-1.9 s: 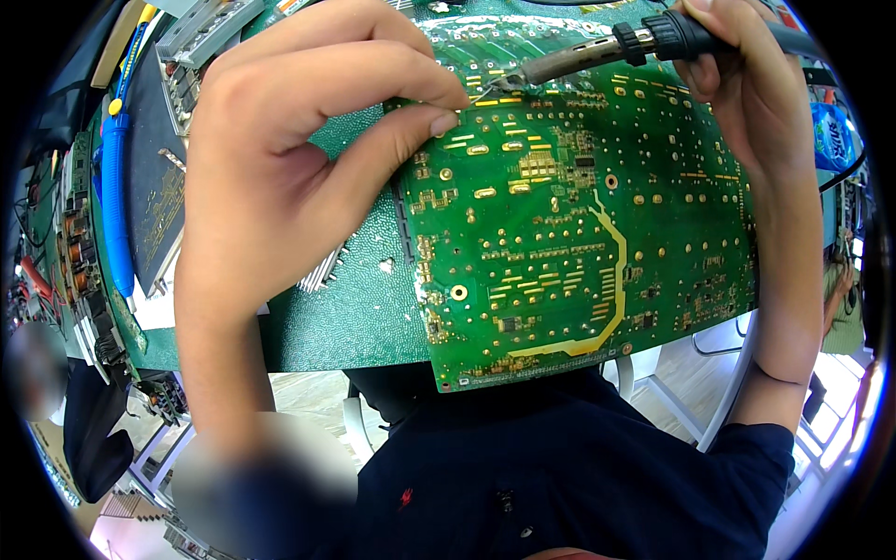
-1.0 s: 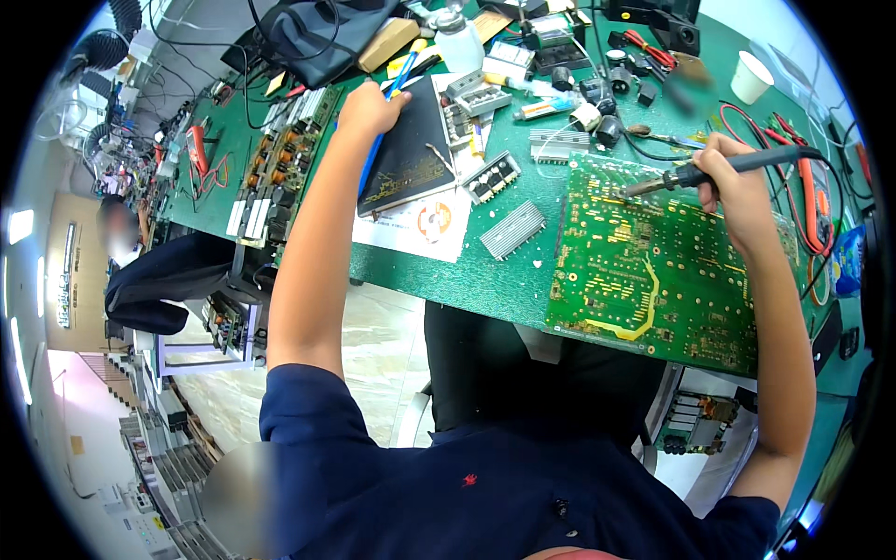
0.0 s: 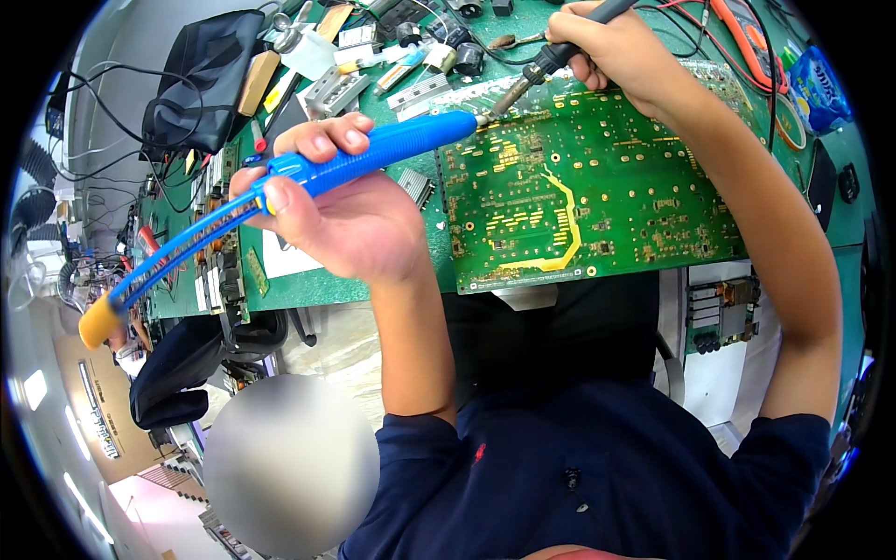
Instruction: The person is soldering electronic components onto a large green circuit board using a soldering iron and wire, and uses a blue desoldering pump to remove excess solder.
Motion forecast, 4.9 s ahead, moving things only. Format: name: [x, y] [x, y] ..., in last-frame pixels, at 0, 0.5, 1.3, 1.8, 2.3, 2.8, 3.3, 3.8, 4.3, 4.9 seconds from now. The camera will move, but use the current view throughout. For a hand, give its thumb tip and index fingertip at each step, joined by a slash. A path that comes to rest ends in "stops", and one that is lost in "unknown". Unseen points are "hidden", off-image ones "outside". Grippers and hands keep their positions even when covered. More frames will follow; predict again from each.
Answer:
black-handled soldering iron: [552, 59] [563, 58] outside outside [514, 11] [419, 74] [448, 45] outside [525, 1] [547, 9]
blue desoldering pump: [308, 174] [328, 217] [182, 358] [283, 237] [446, 219] [467, 175] [475, 145] [274, 132] [293, 153] [289, 143]
left hand: [248, 202]/[273, 172] [304, 255]/[288, 200] [147, 377]/[147, 348] [310, 239]/[279, 223] [439, 218]/[423, 181] [483, 178]/[466, 161] [545, 146]/[547, 125] [296, 144]/[265, 134] [292, 123]/[269, 123] [401, 144]/[403, 115]
right hand: [547, 24]/[556, 46] [561, 20]/[569, 46] outside outside outside [592, 98]/[460, 53] [536, 143]/[484, 54] outside outside outside

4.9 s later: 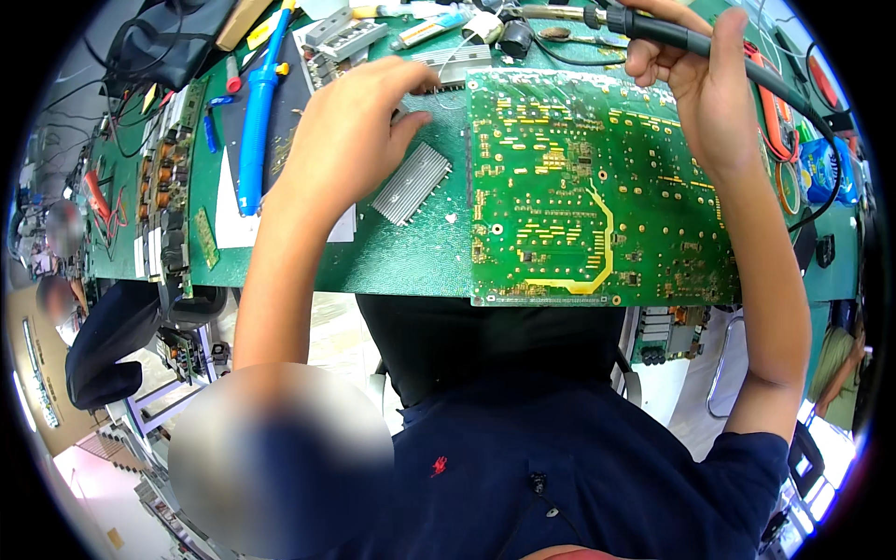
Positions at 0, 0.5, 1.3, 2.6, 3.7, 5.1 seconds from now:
black-handled soldering iron: [637, 25] [670, 31] [672, 73] [661, 84] [665, 85] [656, 84]
silver solder wire: [437, 87] [420, 72] [496, 100] [509, 121] [530, 123] [510, 106]
left hand: [414, 113]/[427, 82] [400, 71]/[418, 52] [462, 102]/[480, 85] [472, 123]/[498, 109] [510, 129]/[529, 122] [490, 101]/[504, 97]
right hand: [744, 14]/[622, 2] [748, 19]/[654, 4] [732, 29]/[684, 37] [675, 31]/[682, 64] [666, 41]/[668, 67] [662, 35]/[666, 65]

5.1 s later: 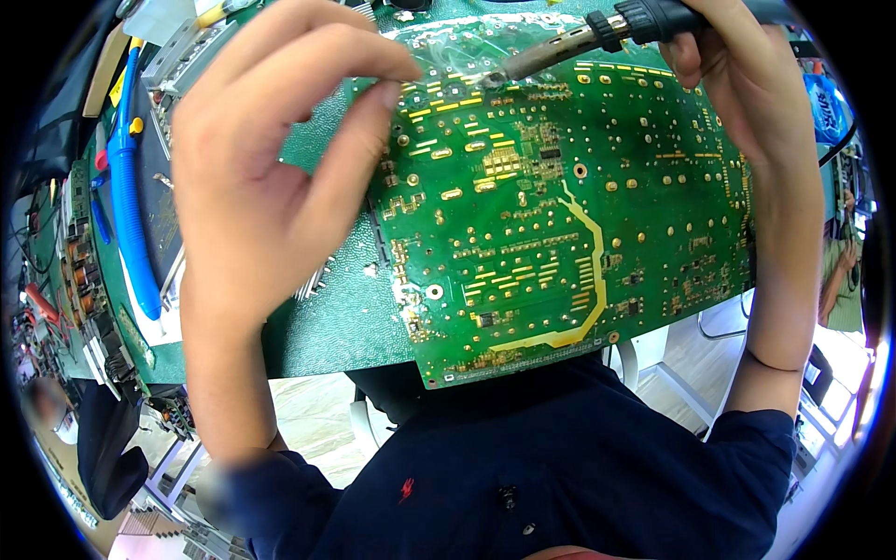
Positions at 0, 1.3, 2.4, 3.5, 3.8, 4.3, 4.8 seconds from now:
black-handled soldering iron: [647, 20] [615, 9] [625, 20] outside hidden [744, 11] hidden
blue desoldering pump: [122, 161] hidden [141, 386] [127, 460] [120, 511] [127, 485] [135, 303]
silver solder wire: [417, 83] [285, 97] stops

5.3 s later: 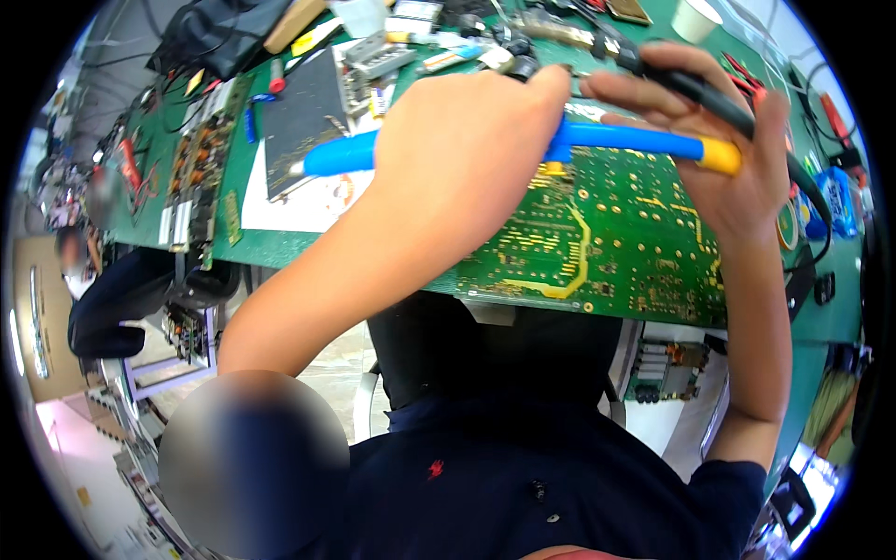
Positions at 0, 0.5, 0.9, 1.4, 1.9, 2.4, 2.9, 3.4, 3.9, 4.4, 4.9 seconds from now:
black-handled soldering iron: [637, 62] [609, 57] [616, 66] [595, 79] [674, 35] [657, 56] [663, 75] [694, 128] [680, 134] [658, 137] [660, 128]
blue desoldering pump: [518, 140] [498, 154] [555, 159] [543, 174] [286, 105] [297, 96] stops
silver solder wire: [443, 111] [443, 111] [443, 111] [443, 111] [443, 111] [445, 118] [447, 126] [517, 148] [500, 150] [517, 154] [520, 148]
left hand: [506, 138]/[531, 95] [516, 152]/[520, 121] [599, 174]/[599, 151] [567, 172]/[577, 149] [310, 88]/[282, 96] [445, 142]/[466, 122] [428, 122]/[438, 109] [476, 140]/[501, 127] [493, 149]/[488, 134] [490, 158]/[502, 140] [488, 147]/[504, 138]
right hand: [788, 88]/[636, 43] [786, 87]/[618, 45] [799, 119]/[630, 54] [703, 116]/[607, 77] [742, 45]/[664, 12] [713, 38]/[655, 36] [705, 50]/[656, 45] [719, 96]/[697, 104] [699, 100]/[692, 108] [672, 99]/[666, 123] [674, 91]/[664, 115]

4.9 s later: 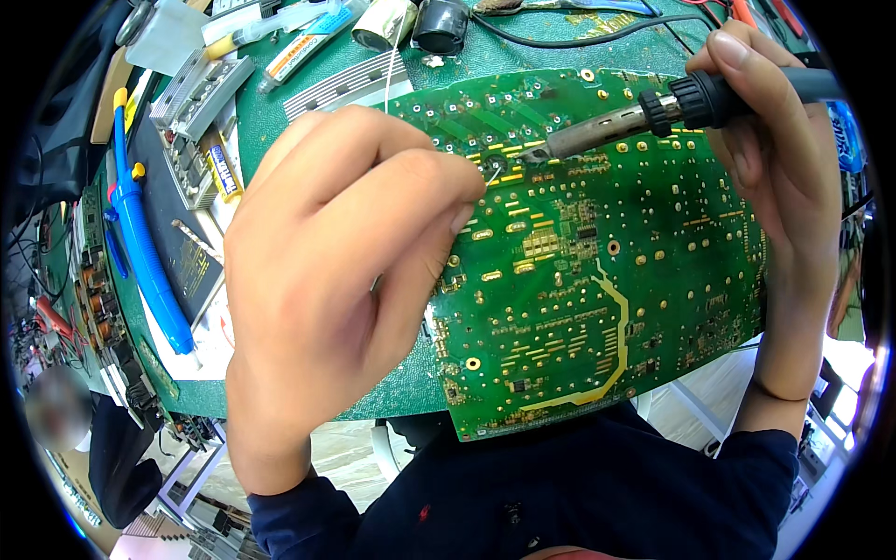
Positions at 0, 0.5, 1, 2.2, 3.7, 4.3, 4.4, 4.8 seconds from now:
black-handled soldering iron: [703, 98] [696, 89] [695, 90] [690, 90] [680, 92] [681, 94] [677, 93] [686, 94]
silver solder wire: [483, 188] [497, 182] hidden [518, 182] [446, 208] [490, 245] [491, 257] [476, 201]
right hand: [731, 45]/[700, 72] [717, 26]/[701, 63] [704, 15]/[708, 62] [701, 16]/[708, 66] [681, 22]/[707, 84] [680, 25]/[704, 89] [679, 26]/[705, 89] [692, 22]/[712, 89]

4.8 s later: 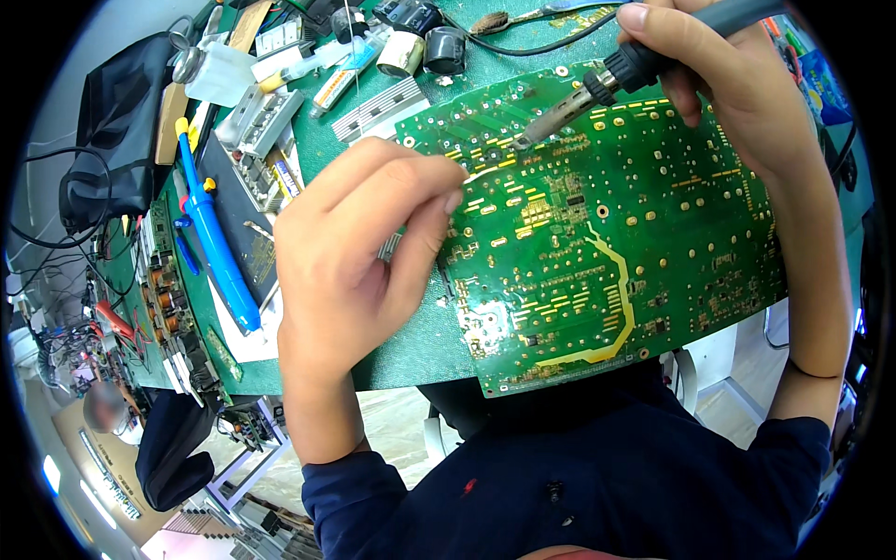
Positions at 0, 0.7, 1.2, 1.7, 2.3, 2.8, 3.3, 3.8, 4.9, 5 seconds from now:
silver solder wire: [466, 181] [453, 196] [428, 199] [413, 196] [436, 156] [400, 149] [445, 154] [451, 153] [466, 175] [472, 170]
left hand: [434, 189]/[447, 177] [435, 204]/[444, 204] [411, 168]/[431, 163] [402, 171]/[406, 208] [409, 156]/[421, 163] [368, 172]/[412, 157] [428, 169]/[439, 146] [435, 161]/[441, 139] [440, 186]/[447, 169] [441, 185]/[448, 167]
right hand: [616, 1]/[656, 54] [620, 0]/[642, 50] [617, 4]/[649, 52] outside/[639, 40] outside/[638, 28] outside/[631, 28] outside/[632, 27] outside/[630, 34] stops

